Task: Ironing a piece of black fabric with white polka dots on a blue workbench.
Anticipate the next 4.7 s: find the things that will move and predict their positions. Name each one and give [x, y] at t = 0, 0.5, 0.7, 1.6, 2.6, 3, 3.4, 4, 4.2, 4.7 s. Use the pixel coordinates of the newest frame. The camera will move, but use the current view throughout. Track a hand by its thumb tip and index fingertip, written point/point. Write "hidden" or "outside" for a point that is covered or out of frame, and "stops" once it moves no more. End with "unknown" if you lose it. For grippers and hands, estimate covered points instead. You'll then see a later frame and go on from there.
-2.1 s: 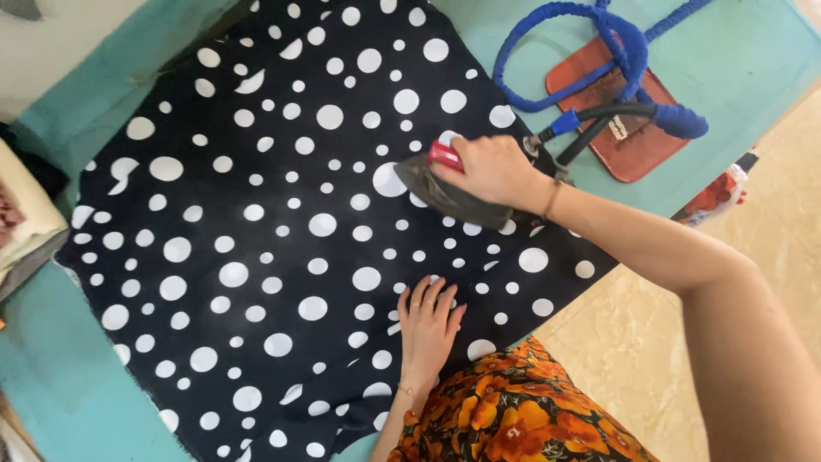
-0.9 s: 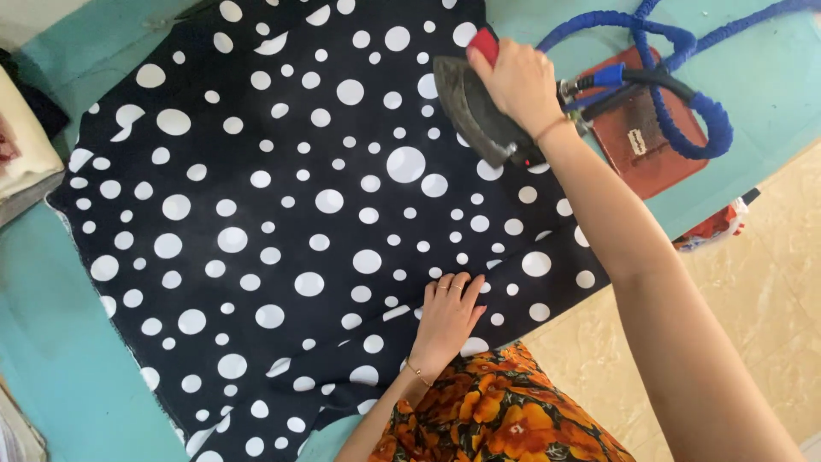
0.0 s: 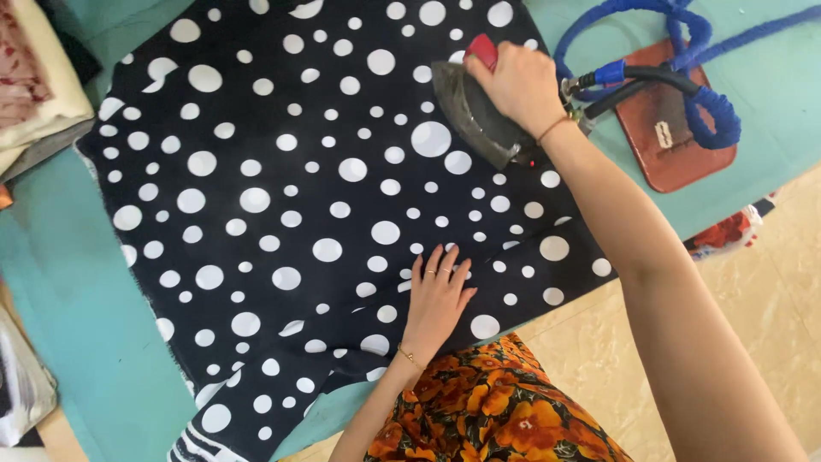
steam iron with red handle and blue hose: [489, 107] [481, 49] [495, 44] [442, 107] [439, 54] [476, 98] [437, 162] [416, 164] [404, 158] [393, 146]
left hand: [473, 288]/[465, 261] [477, 293]/[471, 267] [477, 294]/[471, 268] [477, 296]/[471, 266] [481, 296]/[476, 267] [481, 298]/[476, 267] [478, 303]/[475, 264] [446, 301]/[436, 266] [449, 304]/[440, 267] [433, 303]/[416, 269]
right hand: [464, 64]/[502, 69] outside outside [413, 64]/[454, 67] outside/[449, 4] [452, 48]/[490, 52] [410, 132]/[450, 128] [383, 133]/[422, 126] [367, 129]/[408, 121] [352, 115]/[389, 103]

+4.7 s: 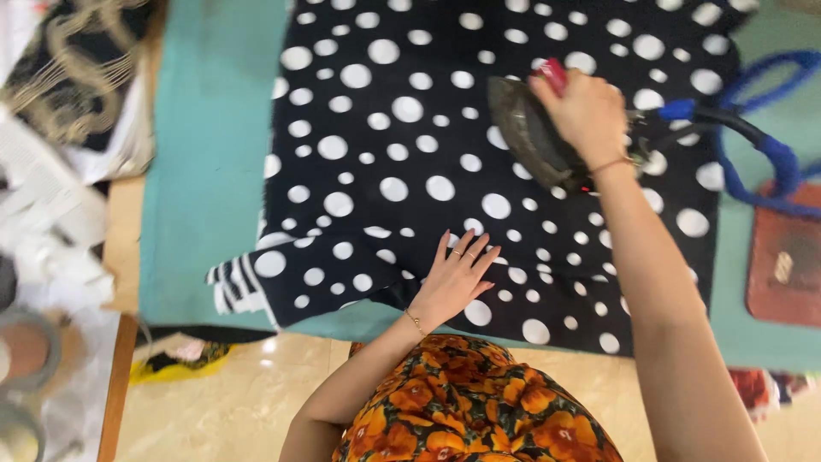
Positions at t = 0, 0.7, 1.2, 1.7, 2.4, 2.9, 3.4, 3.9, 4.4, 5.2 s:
steam iron with red handle and blue hose: [545, 130] [567, 104] [567, 111] [558, 106] [526, 84] [540, 42] [554, 112] [567, 170] [603, 163] [625, 90]
left hand: [490, 285]/[495, 248] [432, 251]/[416, 232] unknown
right hand: [533, 81]/[566, 91] [559, 61]/[589, 63] [550, 63]/[591, 71] [540, 65]/[575, 58] [504, 51]/[543, 49] [523, 4]/outside [536, 83]/[577, 78] [551, 156]/[589, 150] [590, 145]/[633, 146] [626, 50]/[665, 61]

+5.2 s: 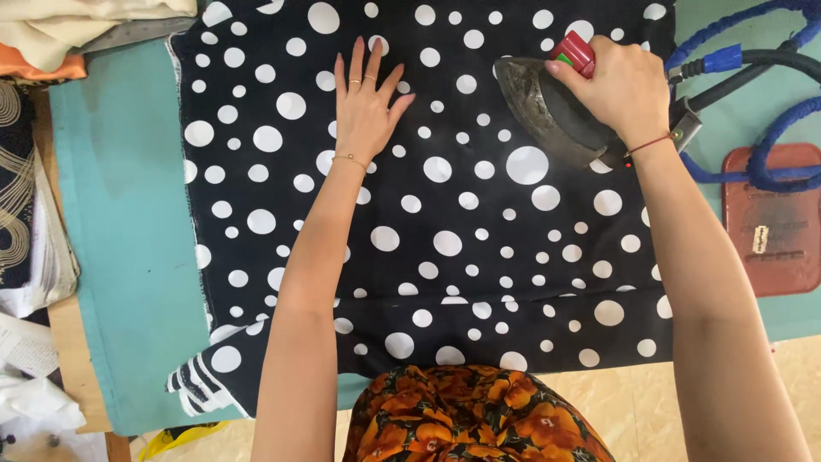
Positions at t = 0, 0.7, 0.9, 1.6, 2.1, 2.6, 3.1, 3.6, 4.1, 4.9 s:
steam iron with red handle and blue hose: [562, 107] [557, 99] [559, 94] [557, 91] [559, 90] [560, 88] [564, 88] [541, 131] [477, 221] [441, 161]
left hand: [412, 94]/[401, 63] [374, 65]/[366, 72] [406, 68]/[397, 73] [405, 81]/[396, 78] [409, 82]/[407, 75] [399, 86]/[393, 80] [369, 96]/[378, 83] [365, 184]/[355, 171] [317, 264]/[315, 256] [263, 296]/[257, 284]
right hand: [552, 69]/[595, 70] [550, 61]/[591, 61] [554, 57]/[594, 54] [553, 54]/[595, 50] [552, 52]/[595, 50] [555, 48]/[598, 46] [558, 47]/[599, 43] [528, 101]/[574, 95] [453, 208]/[490, 193] [413, 135]/[452, 120]

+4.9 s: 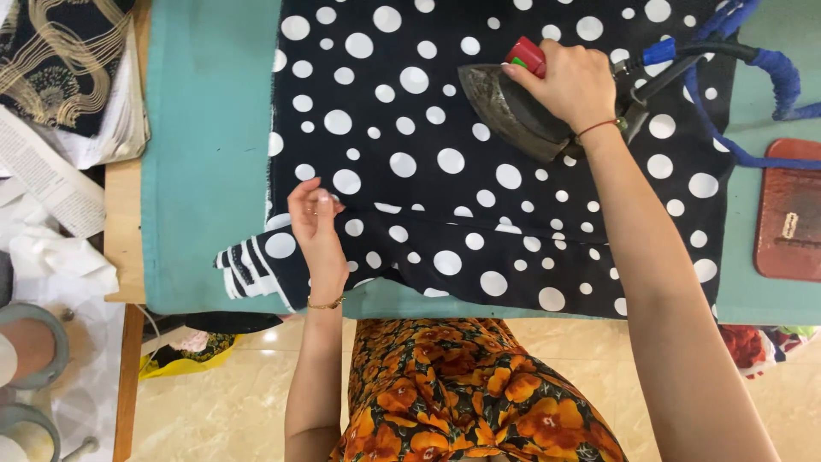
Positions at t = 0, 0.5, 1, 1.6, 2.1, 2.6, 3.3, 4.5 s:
steam iron with red handle and blue hose: [523, 107] [521, 119] [451, 87] [435, 60] [433, 43] [427, 94] [420, 112] [407, 103]
left hand: [325, 194]/[320, 181] [310, 190]/[327, 195] [320, 177]/[322, 183] [251, 179]/[252, 175] [269, 182]/[282, 191] [362, 208]/[357, 200] [443, 267]/[438, 248] [449, 304]/[443, 299]
right hand: [505, 71]/[546, 66] [503, 86]/[544, 85] [426, 46]/[468, 49] [408, 19]/[451, 20] outside [399, 70]/[441, 57] [392, 92]/[435, 75] [373, 81]/[410, 62]

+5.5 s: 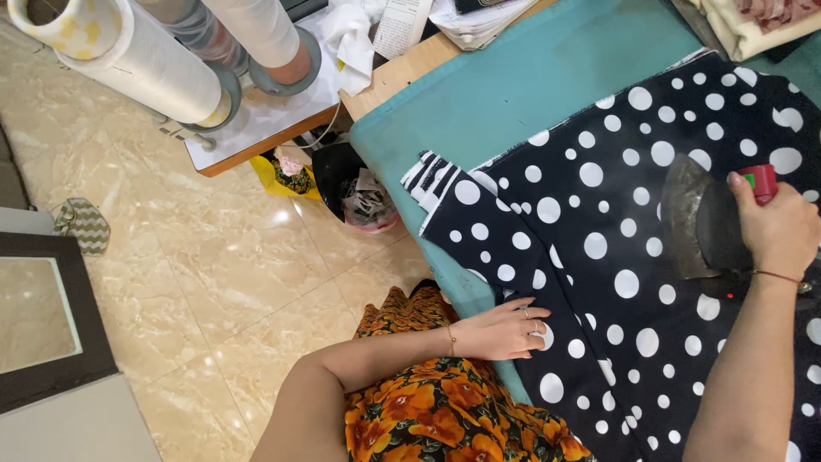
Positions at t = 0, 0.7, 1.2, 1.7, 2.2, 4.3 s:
steam iron with red handle and blue hose: [715, 225] [665, 254] [702, 248] [692, 237] [671, 255] hidden
left hand: [529, 361]/[540, 347] [530, 360]/[538, 350] [519, 365]/[545, 347] [527, 349]/[547, 330] [527, 350]/[548, 332] [524, 335]/[538, 327]
right hand: [737, 193]/[763, 208] [680, 220]/[714, 246] [728, 221]/[757, 240] [709, 199]/[743, 223] [680, 227]/[715, 246] unknown

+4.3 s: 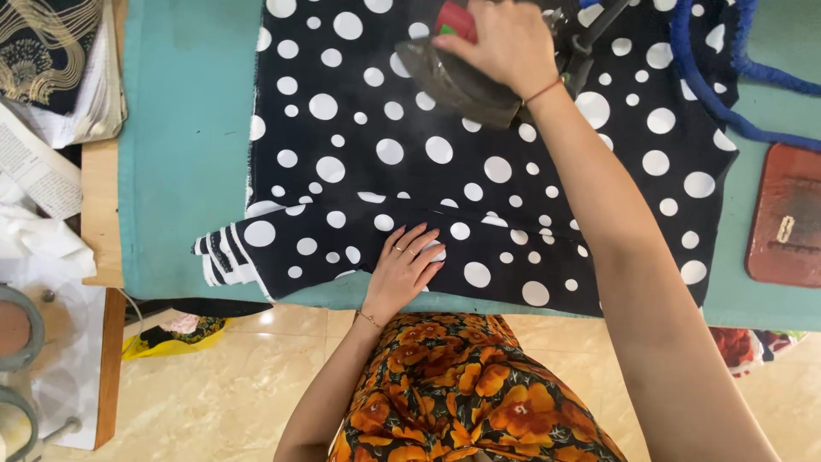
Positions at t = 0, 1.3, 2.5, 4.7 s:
steam iron with red handle and blue hose: hidden [680, 122] [714, 206] [679, 65]
left hand: [441, 265]/[441, 248] [545, 257]/[540, 222] [544, 252]/[542, 222] outside

